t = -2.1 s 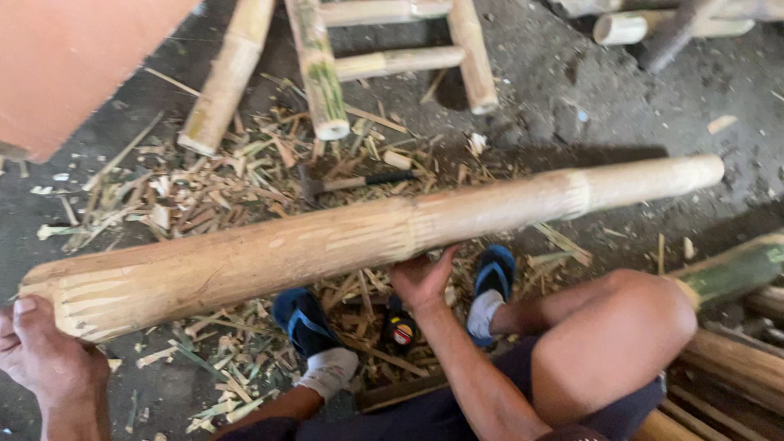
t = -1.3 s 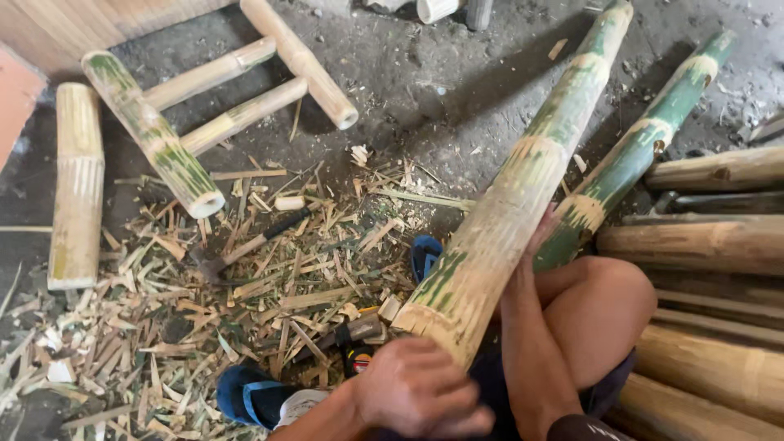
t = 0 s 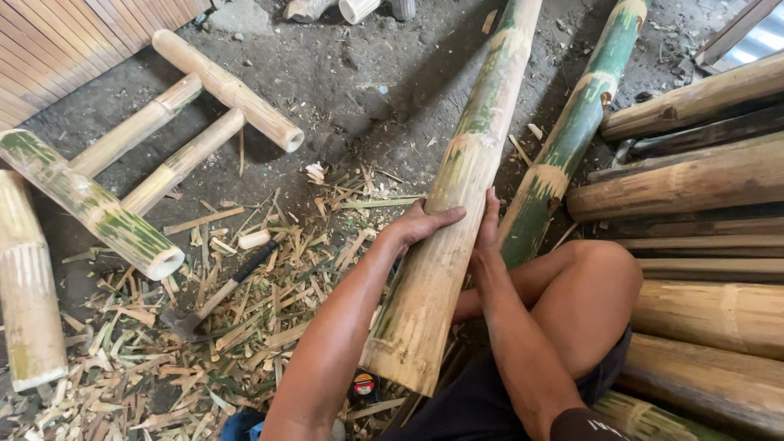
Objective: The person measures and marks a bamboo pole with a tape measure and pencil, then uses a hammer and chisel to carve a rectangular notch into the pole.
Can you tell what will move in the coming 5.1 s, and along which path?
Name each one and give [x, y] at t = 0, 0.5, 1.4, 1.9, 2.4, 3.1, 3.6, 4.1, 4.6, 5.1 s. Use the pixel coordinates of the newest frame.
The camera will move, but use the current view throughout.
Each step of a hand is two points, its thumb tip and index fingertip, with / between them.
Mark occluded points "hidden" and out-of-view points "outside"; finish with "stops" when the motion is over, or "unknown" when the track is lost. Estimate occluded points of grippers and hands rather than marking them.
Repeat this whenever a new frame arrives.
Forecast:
long green and tan bamboo pole: [485, 100] [462, 122] [328, 301] [298, 334] [305, 324] stops
black and yellow tape measure: [364, 386] [364, 386] [364, 386] [364, 386] [364, 386] [379, 381] [339, 316] [389, 329] [342, 314] [392, 252]
yellow pencil: hidden hidden hidden hidden hidden [355, 347] [310, 343] [397, 311] [541, 92] [475, 96]
left hand: [463, 211]/[433, 203] [428, 231]/[416, 219] outside/[181, 409] outside [265, 431]/[266, 425] [391, 391]/[372, 360] [323, 319]/[320, 296] [407, 305]/[383, 269] [351, 280]/[338, 282] [398, 219]/[388, 228]
right hand: [494, 189]/[459, 178] [459, 209]/[421, 210] [376, 304]/[326, 280] [342, 329]/[295, 312] [383, 338]/[384, 335] [381, 319]/[374, 315] [335, 318]/[316, 297] [427, 291]/[412, 267] [502, 114]/[506, 125] [451, 131]/[453, 140]

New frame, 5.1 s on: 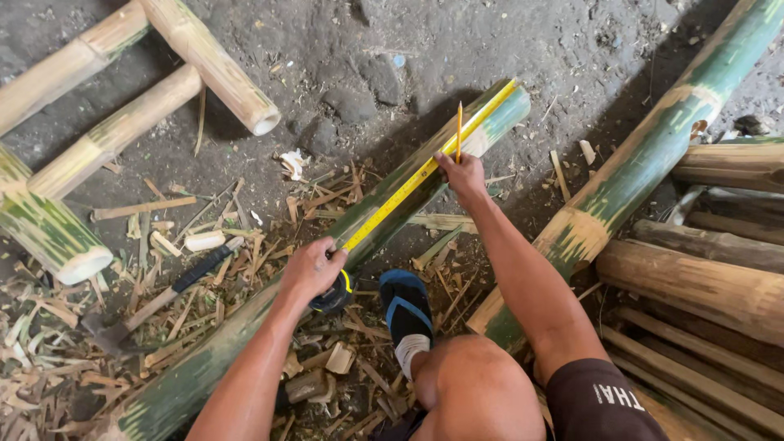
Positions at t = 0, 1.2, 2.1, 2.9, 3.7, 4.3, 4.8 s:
black and yellow tape measure: [331, 289] [315, 294] [315, 296] [207, 388] [245, 370] [338, 296] [342, 290]
yellow pencil: [459, 132] [449, 150] [449, 154] [438, 190] [442, 177] stops
left hand: [346, 253]/[335, 258] [304, 259]/[296, 267] [305, 259]/[292, 261] [222, 341]/[209, 343] [246, 334]/[233, 338] [337, 260]/[317, 261] [338, 255]/[322, 254]
right hand: [440, 152]/[441, 162] [424, 172]/[427, 168] [422, 176]/[425, 171] [430, 174]/[424, 175] [421, 177]/[422, 174] stops

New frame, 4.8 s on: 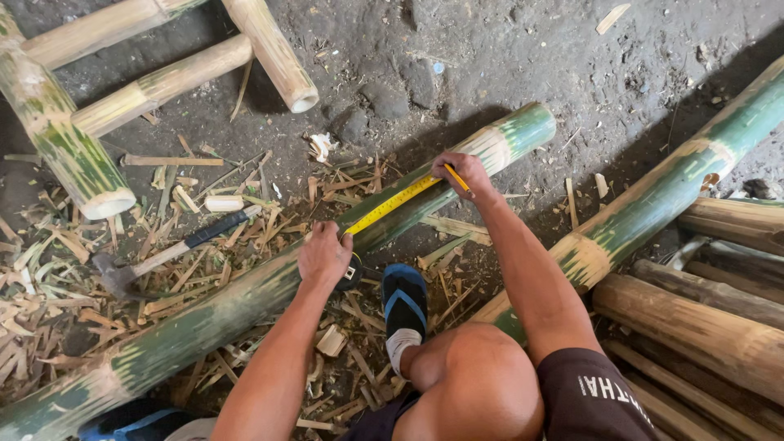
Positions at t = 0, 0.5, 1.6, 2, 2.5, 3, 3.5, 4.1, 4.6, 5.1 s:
black and yellow tape measure: [347, 271] [285, 302] [214, 343] [211, 352] [197, 357] [193, 363] [191, 363] [198, 358] [204, 335] [285, 290]
yellow pencil: [457, 178] [456, 180] [446, 177] [242, 305] [238, 310] [247, 312] [249, 309] [252, 307] [280, 272] [377, 203]
left hand: [348, 235]/[333, 232] [284, 269]/[269, 267] [210, 316]/[195, 314] [206, 321]/[186, 318] [190, 331]/[168, 323] [186, 335]/[163, 330] [186, 335]/[161, 328] [194, 329]/[172, 323] [223, 307]/[221, 301] [301, 263]/[295, 260]
right hand: [436, 170]/[436, 169] [433, 171]/[433, 169] [428, 174]/[427, 170] [223, 305]/[230, 294] [221, 305]/[228, 298] [215, 318]/[216, 313] [220, 317]/[225, 312] [234, 323]/[238, 319] [264, 262]/[264, 276] [360, 206]/[360, 220]

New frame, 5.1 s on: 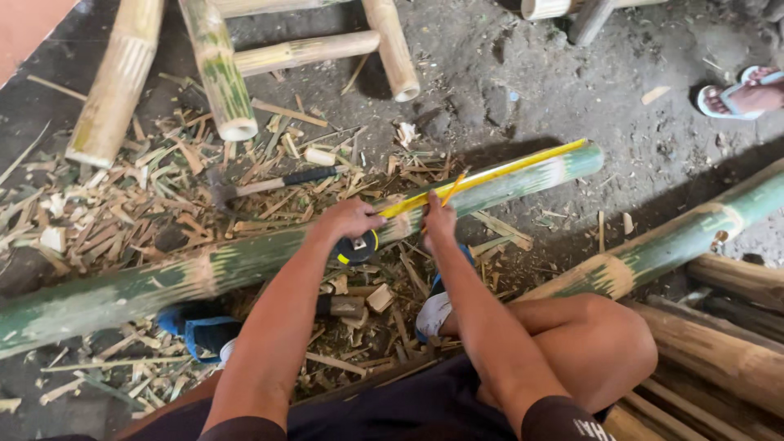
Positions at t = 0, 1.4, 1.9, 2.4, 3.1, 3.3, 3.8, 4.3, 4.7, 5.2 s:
black and yellow tape measure: [356, 246] [145, 319] [160, 294] [166, 290] [167, 289] [168, 284] [278, 298] [319, 322] [316, 332] [324, 329]
yellow pencil: [450, 192] [215, 261] [155, 273] [164, 269] [165, 268] [172, 267] [273, 243] [328, 246] [329, 248] [320, 266]
left hand: [384, 221]/[373, 221] [96, 293]/[80, 286] [97, 283]/[82, 273] [99, 282]/[91, 275] [97, 284]/[91, 274] [102, 279]/[97, 273] [264, 285]/[273, 282] [324, 320]/[336, 311] [328, 318]/[330, 320] [331, 312]/[320, 314]
right hand: [434, 192]/[431, 203] [180, 268]/[175, 268] [129, 279]/[130, 273] [132, 274]/[137, 271] [136, 278]/[141, 276] [147, 278]/[155, 280] [253, 238]/[263, 261] [316, 240]/[314, 259] [315, 243]/[314, 262] [297, 260]/[297, 264]

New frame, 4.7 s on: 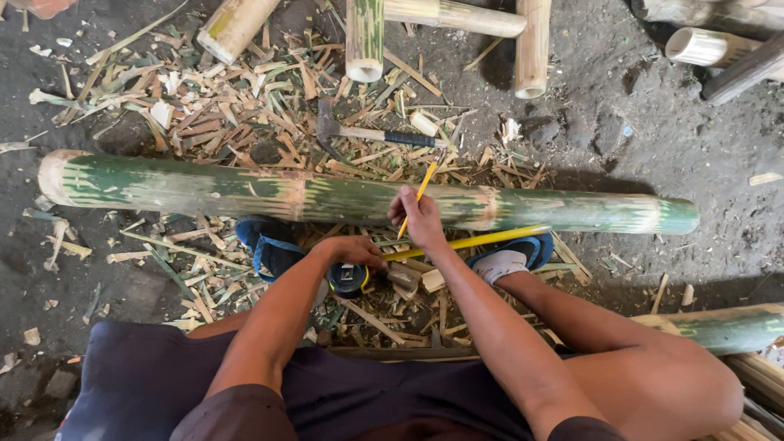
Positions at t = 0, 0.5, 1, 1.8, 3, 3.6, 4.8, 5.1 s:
long green and tan bamboo pole: [382, 202] [382, 202] [357, 207] [556, 193] [531, 192] [536, 192] [536, 179] [536, 179]
yellow pencil: [418, 198] [402, 213] [389, 200] [548, 186] [425, 197] [429, 196] [301, 48] [338, 49]
short pale bamboo tube: [238, 25] [238, 25] [238, 25] [238, 25] [238, 25] [238, 25] outside [309, 11]
left hand: [381, 266]/[379, 269] [387, 261]/[373, 261] [319, 224]/[334, 175] [397, 213]/[412, 160] [343, 218]/[348, 168] [340, 214]/[348, 170] [233, 28]/[225, 42] [336, 88]/[330, 87]
right hand: [408, 189]/[396, 208] [384, 200]/[380, 204] [392, 232]/[377, 179] [542, 206]/[543, 164] [401, 194]/[406, 193] [404, 197]/[409, 198] [289, 67]/[280, 75] [342, 49]/[316, 64]

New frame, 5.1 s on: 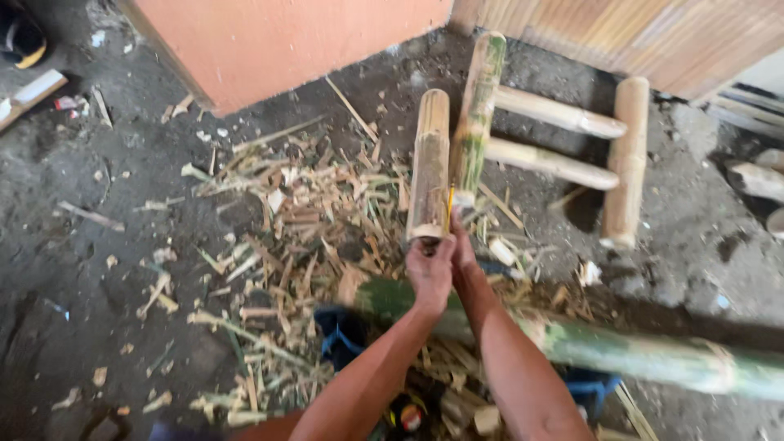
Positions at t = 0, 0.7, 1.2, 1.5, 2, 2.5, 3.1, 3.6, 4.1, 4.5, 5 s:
yellow pencil: [451, 206] [561, 329] [544, 345] [497, 351] [479, 346] [473, 346] hidden hidden hidden [477, 369] [452, 405]
short pale bamboo tube: [429, 168] [527, 322] [640, 300] [564, 301] [552, 312] [572, 325] [643, 391] [654, 388] [641, 374] [643, 376] [639, 389]
left hand: [445, 242]/[439, 240] [474, 276]/[501, 242] [503, 343]/[492, 269] [498, 357]/[495, 278] [483, 371]/[498, 300] [503, 384]/[511, 292] [566, 403]/[529, 284] [567, 402]/[529, 284] [563, 392]/[520, 277] [568, 392]/[520, 273] [567, 399]/[531, 279]
right hand: [455, 208]/[427, 213] [578, 364]/[546, 349] [523, 333]/[510, 331] [475, 351]/[489, 317] [464, 342]/[475, 313] [470, 337]/[474, 314] [469, 336]/[479, 311] [471, 335]/[478, 311] [470, 337]/[477, 312] [481, 339]/[484, 319] [444, 393]/[446, 363]

